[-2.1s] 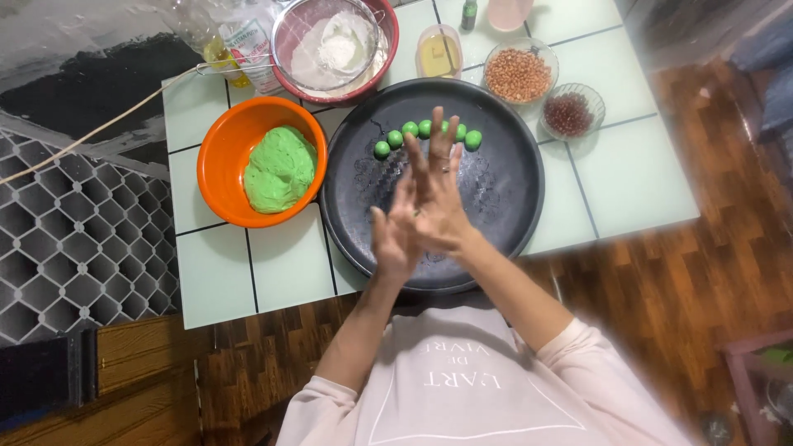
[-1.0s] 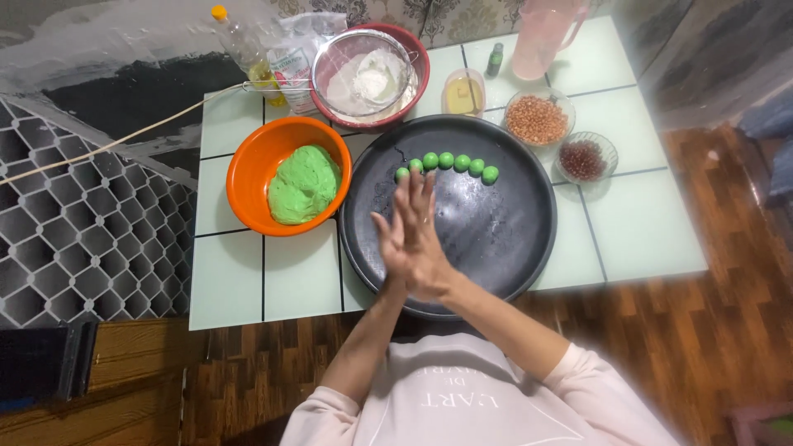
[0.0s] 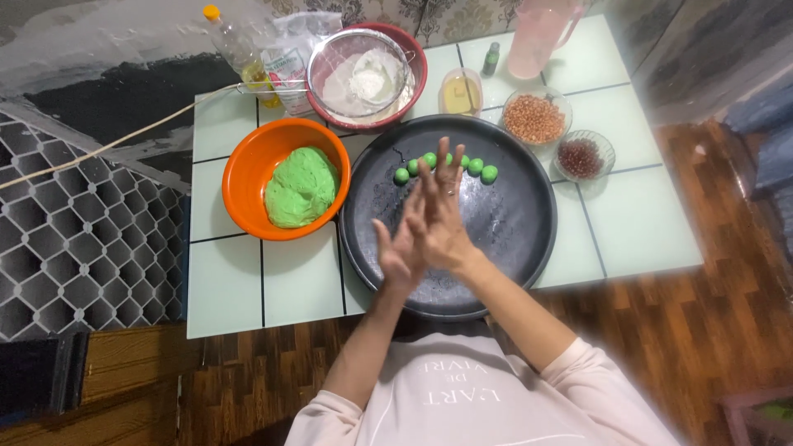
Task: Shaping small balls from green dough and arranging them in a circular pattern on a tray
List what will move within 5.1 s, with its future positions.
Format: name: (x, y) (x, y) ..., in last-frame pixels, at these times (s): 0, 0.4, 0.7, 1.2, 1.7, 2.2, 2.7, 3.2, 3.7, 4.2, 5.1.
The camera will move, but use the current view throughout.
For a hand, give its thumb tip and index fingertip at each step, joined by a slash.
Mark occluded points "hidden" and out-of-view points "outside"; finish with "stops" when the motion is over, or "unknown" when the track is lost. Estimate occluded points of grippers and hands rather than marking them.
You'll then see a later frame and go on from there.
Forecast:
small green dough ball: hidden hidden hidden (431, 242) (435, 239) (434, 251) (432, 226) (429, 234) (442, 218) (443, 199) (438, 211)
left hand: (371, 218)/(413, 179) (389, 224)/(419, 198) (384, 219)/(417, 181) (394, 227)/(434, 183) (400, 225)/(430, 181) (394, 225)/(427, 184) (372, 205)/(400, 166) (410, 214)/(439, 171) (410, 198)/(430, 151) (399, 187)/(430, 135) (381, 190)/(403, 131)
right hand: (404, 224)/(413, 166) (401, 220)/(422, 171) (402, 253)/(411, 194) (436, 207)/(445, 156) (419, 224)/(446, 178) (435, 221)/(451, 171) (419, 226)/(440, 170) (426, 229)/(437, 177) (441, 197)/(460, 137) (443, 169)/(452, 119) (416, 228)/(414, 174)

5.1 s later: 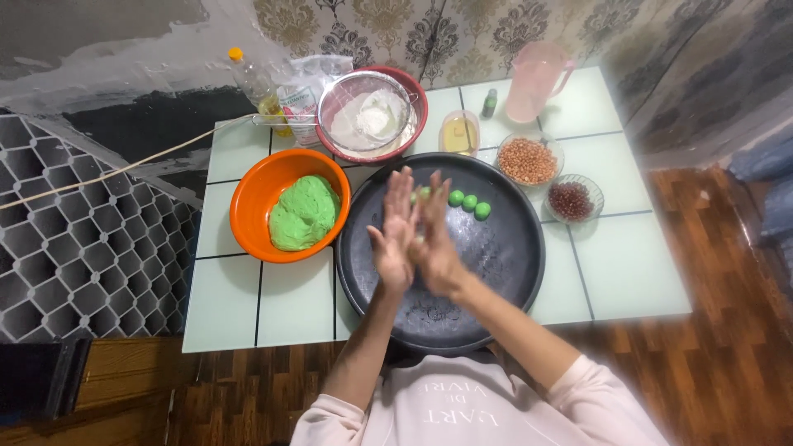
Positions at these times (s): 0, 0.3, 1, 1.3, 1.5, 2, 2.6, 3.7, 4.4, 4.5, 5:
small green dough ball: (423, 248) (421, 252) (414, 256) (411, 257) (426, 250) (422, 240) (414, 254) (406, 266) (412, 267) (413, 268) (404, 275)
left hand: (369, 226)/(395, 172) (389, 239)/(411, 195) (376, 236)/(409, 188) (371, 225)/(400, 183) (376, 232)/(417, 186) (365, 220)/(401, 175) (361, 229)/(399, 184) (354, 234)/(392, 183) (456, 240)/(428, 217) (425, 248)/(406, 201) (342, 246)/(383, 191)
right hand: (399, 263)/(399, 214) (422, 224)/(437, 172) (408, 232)/(420, 197) (401, 266)/(408, 217) (420, 229)/(438, 176) (409, 239)/(438, 183) (406, 252)/(419, 198) (391, 280)/(400, 223) (410, 238)/(426, 188) (404, 247)/(429, 194) (394, 280)/(407, 213)

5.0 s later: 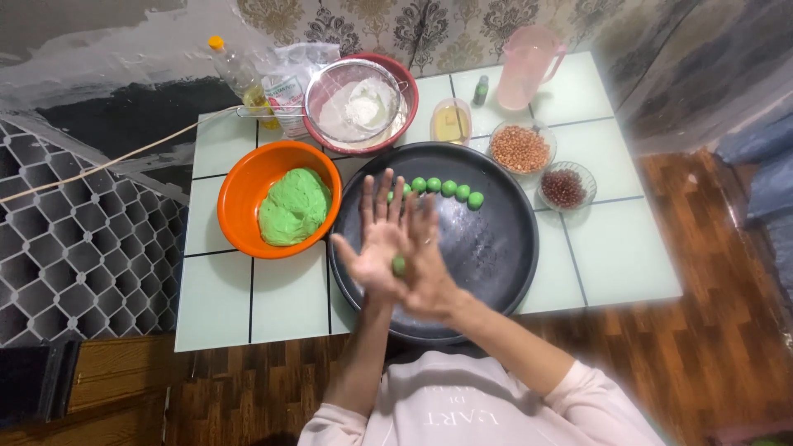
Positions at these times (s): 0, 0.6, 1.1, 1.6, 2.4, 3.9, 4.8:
small green dough ball: (399, 265) (407, 243) (413, 227) (389, 255) (376, 230) (395, 239) (403, 234)
left hand: (334, 238)/(375, 179) (352, 227)/(394, 187) (344, 223)/(385, 179) (335, 233)/(362, 168) (333, 206)/(380, 171) (361, 216)/(397, 200) (377, 214)/(407, 204)
right hand: (388, 270)/(400, 202) (377, 241)/(389, 187) (384, 233)/(408, 174) (372, 286)/(389, 210) (484, 203)/(507, 147) (415, 243)/(405, 237) (421, 233)/(415, 228)

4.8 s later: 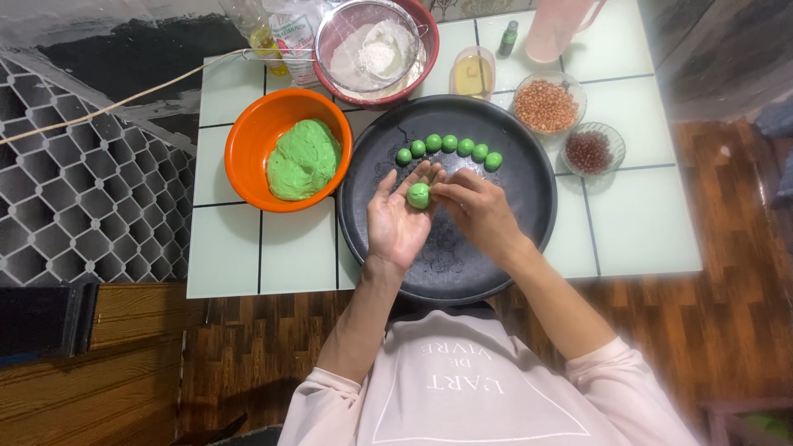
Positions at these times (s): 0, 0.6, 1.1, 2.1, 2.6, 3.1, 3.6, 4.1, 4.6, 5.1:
small green dough ball: (419, 195) (420, 195) (421, 189) (423, 217) (422, 227) hidden hidden hidden hidden hidden
left hand: (392, 172)/(424, 163) (403, 174)/(429, 163) (408, 171)/(427, 159) (384, 169)/(415, 142) (374, 189)/(420, 152) (390, 210)/(428, 182) (393, 208)/(431, 186) (363, 177)/(406, 143) (389, 166)/(414, 131) (458, 173)/(451, 147)
right hand: (437, 195)/(431, 189) (439, 194)/(432, 188) (436, 191)/(430, 186) (431, 186)/(425, 136) (411, 196)/(417, 136) (398, 213)/(404, 153) (391, 218)/(399, 158) (370, 213)/(374, 150) (374, 213)/(384, 156) (389, 185)/(400, 126)

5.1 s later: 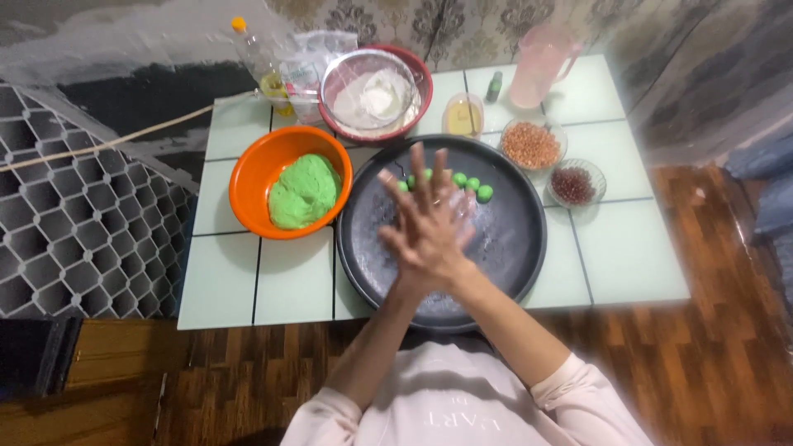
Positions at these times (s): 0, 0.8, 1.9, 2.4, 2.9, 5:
left hand: (452, 195)/(446, 168) (373, 189)/(419, 156) (382, 204)/(426, 183) (392, 194)/(419, 172) (433, 196)/(441, 179) (388, 203)/(428, 173)
right hand: (389, 203)/(400, 149) (383, 247)/(393, 200) (404, 225)/(415, 175) (394, 234)/(404, 182) (396, 228)/(403, 176) (381, 223)/(385, 176)

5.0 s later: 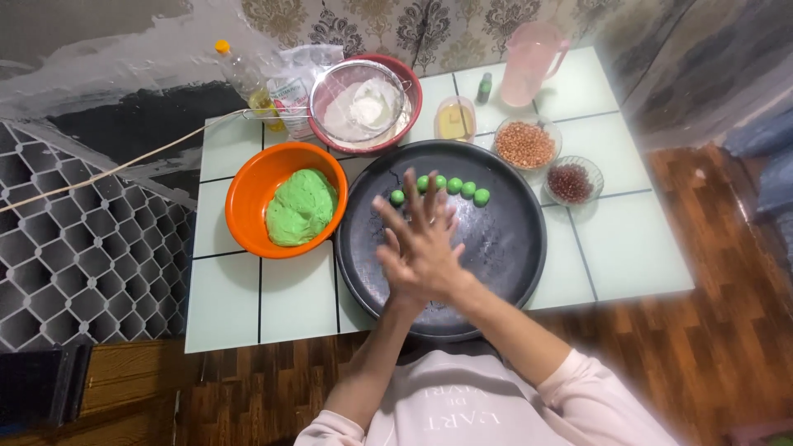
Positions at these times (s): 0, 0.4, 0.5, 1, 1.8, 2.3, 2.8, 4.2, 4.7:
small green dough ball: hidden hidden hidden (406, 257) (424, 243) (407, 257) hidden (427, 240) (394, 231)
left hand: (381, 217)/(418, 187) (420, 227)/(424, 192) (374, 226)/(418, 191) (344, 222)/(390, 181) (361, 228)/(407, 194) (375, 228)/(399, 187) (421, 203)/(410, 185) (375, 219)/(416, 193) (355, 207)/(381, 182)
right hand: (375, 239)/(375, 193) (381, 248)/(379, 201) (395, 234)/(400, 187) (376, 268)/(383, 213) (398, 242)/(408, 193) (375, 268)/(374, 220) (379, 252)/(383, 196) (427, 198)/(438, 155) (416, 248)/(407, 229)

